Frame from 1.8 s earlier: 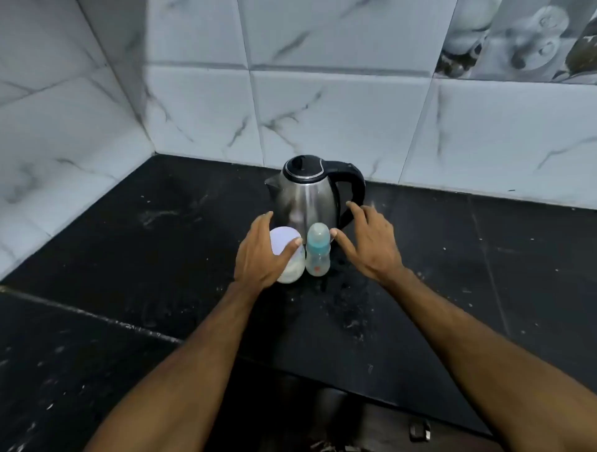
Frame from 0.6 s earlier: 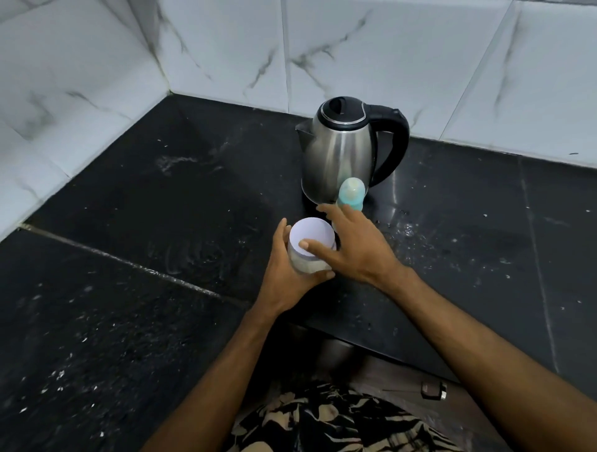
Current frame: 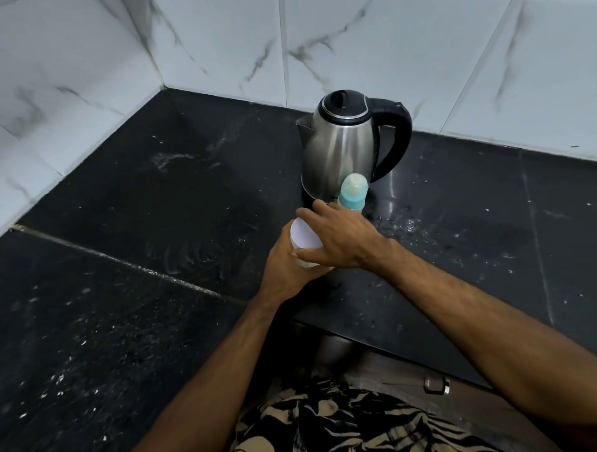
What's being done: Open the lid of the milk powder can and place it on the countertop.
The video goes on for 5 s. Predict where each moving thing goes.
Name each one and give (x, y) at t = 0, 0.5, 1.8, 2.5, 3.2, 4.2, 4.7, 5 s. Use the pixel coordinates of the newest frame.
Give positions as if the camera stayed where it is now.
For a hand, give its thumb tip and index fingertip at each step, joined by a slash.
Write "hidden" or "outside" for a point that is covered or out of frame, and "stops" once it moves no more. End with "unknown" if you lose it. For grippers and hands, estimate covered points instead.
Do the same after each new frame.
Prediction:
right hand: (292, 249)/(297, 209) (298, 255)/(290, 219) (298, 258)/(285, 219) (299, 257)/(290, 213) (297, 253)/(302, 208) (301, 264)/(298, 201) (303, 259)/(298, 207) (301, 256)/(299, 204)

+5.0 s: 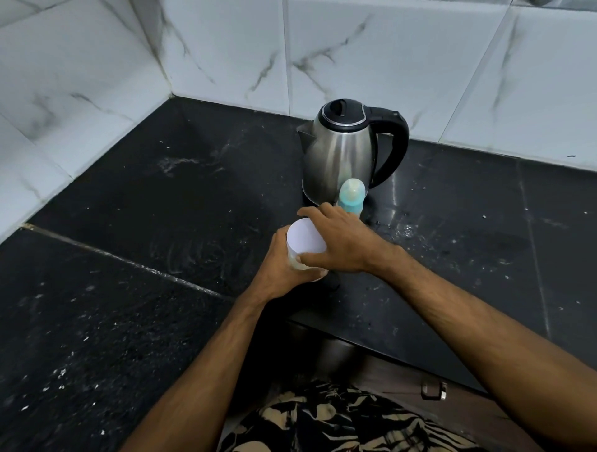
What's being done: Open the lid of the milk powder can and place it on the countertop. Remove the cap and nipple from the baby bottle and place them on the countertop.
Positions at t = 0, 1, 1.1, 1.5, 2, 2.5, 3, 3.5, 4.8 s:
lavender jar lid: (308, 237) (309, 237) (312, 233) (350, 234) (347, 293) stops
clear baby bottle: (351, 215) (351, 215) (351, 215) (351, 215) (351, 215) (351, 215) (355, 220) (392, 230) (391, 235)
clear dome bottle cap: (353, 190) (353, 190) (353, 190) (353, 190) (353, 190) (353, 190) (352, 190) (391, 201) (394, 214)
bottle nipple with turquoise ring: (351, 200) (351, 200) (351, 200) (351, 200) (351, 200) (351, 200) (351, 201) (388, 209) (384, 225)
left hand: (328, 275)/(303, 226) (331, 275)/(311, 228) (324, 276)/(314, 234) (324, 276)/(303, 231) (312, 273)/(295, 227) (313, 260)/(291, 218) (328, 210)/(312, 183) (376, 228)/(367, 190) (397, 247)/(382, 219)
right hand: (299, 257)/(299, 207) (305, 260)/(290, 214) (308, 256)/(292, 208) (341, 252)/(356, 214) (346, 315)/(358, 278) (347, 298)/(359, 253) (338, 208)/(350, 179) (374, 219)/(383, 188) (378, 230)/(384, 200)

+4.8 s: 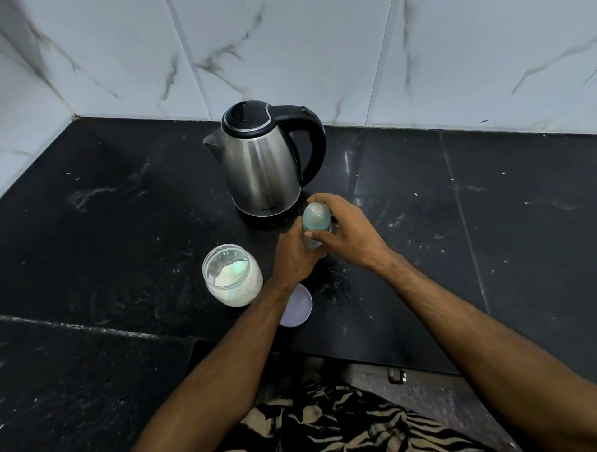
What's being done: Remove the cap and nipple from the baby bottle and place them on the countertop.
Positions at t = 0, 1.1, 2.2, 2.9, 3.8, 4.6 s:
clear dome bottle cap: (317, 215) (410, 208) stops
left hand: (333, 245)/(315, 219) (332, 245)/(314, 220) (326, 245)/(316, 221) (318, 237)/(313, 224) (329, 248)/(319, 220) (329, 245)/(317, 222)
right hand: (307, 234)/(308, 201) (393, 221)/(412, 193) (298, 237)/(297, 213) (291, 223)/(306, 213) (304, 243)/(311, 196) (310, 236)/(319, 199)

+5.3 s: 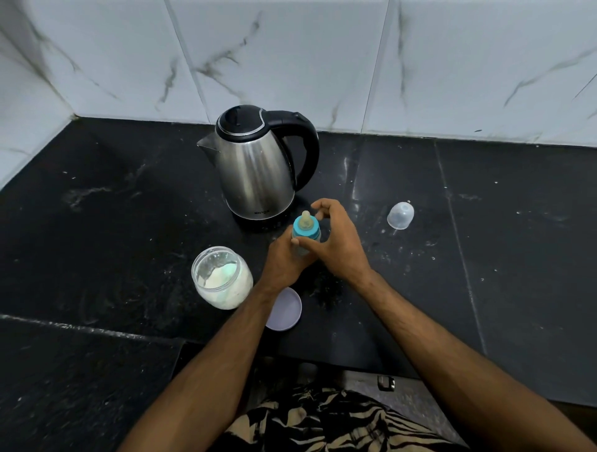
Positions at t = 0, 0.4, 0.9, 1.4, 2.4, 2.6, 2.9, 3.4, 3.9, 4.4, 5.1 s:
bottle nipple with turquoise ring: (306, 225) (306, 224) (307, 225) (307, 224) (312, 213) (336, 205) (387, 222) (415, 238) (406, 241) (407, 242) (408, 266)
left hand: (319, 252)/(308, 227) (319, 251)/(309, 227) (317, 247)/(311, 229) (319, 248)/(311, 226) (322, 252)/(309, 226) (321, 253)/(310, 228) (321, 253)/(308, 230) (320, 253)/(309, 229) (320, 253)/(307, 229) (321, 254)/(308, 230) (307, 289)/(277, 250)
right hand: (292, 241)/(312, 206) (293, 237)/(312, 205) (295, 245)/(305, 205) (292, 239)/(309, 203) (300, 230)/(309, 196) (324, 220)/(334, 189) (376, 234)/(385, 202) (411, 253)/(415, 214) (399, 258)/(404, 217) (400, 260)/(409, 221) (334, 269)/(338, 242)

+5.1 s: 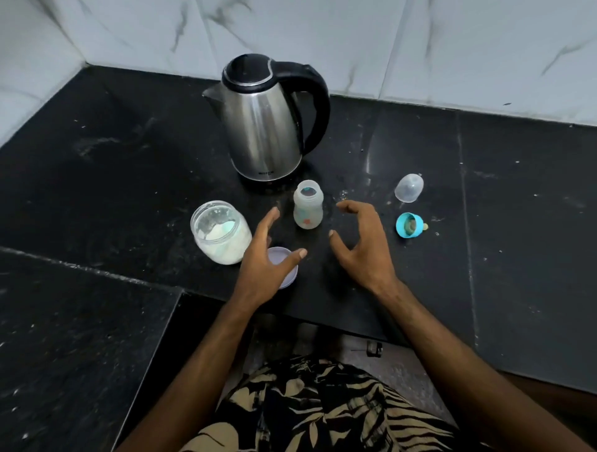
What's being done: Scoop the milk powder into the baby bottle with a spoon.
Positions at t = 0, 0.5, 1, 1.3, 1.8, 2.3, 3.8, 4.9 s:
mint green measuring scoop: (228, 226) (228, 226) (226, 228) (224, 230) (226, 248) hidden (214, 232) (212, 223)
left hand: (304, 251)/(277, 211) (234, 267)/(228, 268) (234, 255)/(201, 211) (236, 256)/(205, 213) (237, 264)/(205, 220) (236, 261)/(204, 218) (236, 255)/(203, 215) (235, 256)/(203, 215)
right hand: (332, 233)/(339, 206) (275, 238)/(277, 225) (246, 214)/(238, 210) (224, 226)/(212, 228) (234, 247)/(232, 250) (222, 236)/(220, 248) (211, 228)/(206, 230) (221, 211)/(219, 210)

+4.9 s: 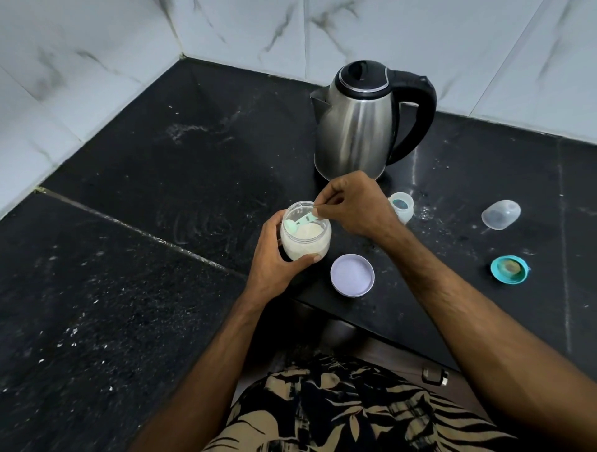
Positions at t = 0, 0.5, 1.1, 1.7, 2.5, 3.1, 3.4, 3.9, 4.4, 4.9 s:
mint green measuring scoop: (301, 222) (304, 217) (306, 217) (297, 230) (302, 223) (308, 214) (313, 207) (347, 174) (417, 168) (425, 192)
left hand: (318, 257)/(293, 213) (319, 257)/(291, 212) (318, 258)/(293, 212) (318, 257)/(293, 212) (318, 257)/(293, 212) (318, 258)/(293, 211) (313, 258)/(291, 209) (322, 220)/(292, 172) (405, 224)/(377, 175) (410, 228)/(381, 187)
right hand: (316, 211)/(316, 210) (320, 207)/(323, 205) (320, 206)/(324, 204) (303, 218)/(300, 219) (319, 213)/(317, 213) (328, 202)/(329, 202) (334, 196)/(335, 198) (376, 170)/(378, 168) (446, 163)/(452, 164) (452, 187)/(457, 189)

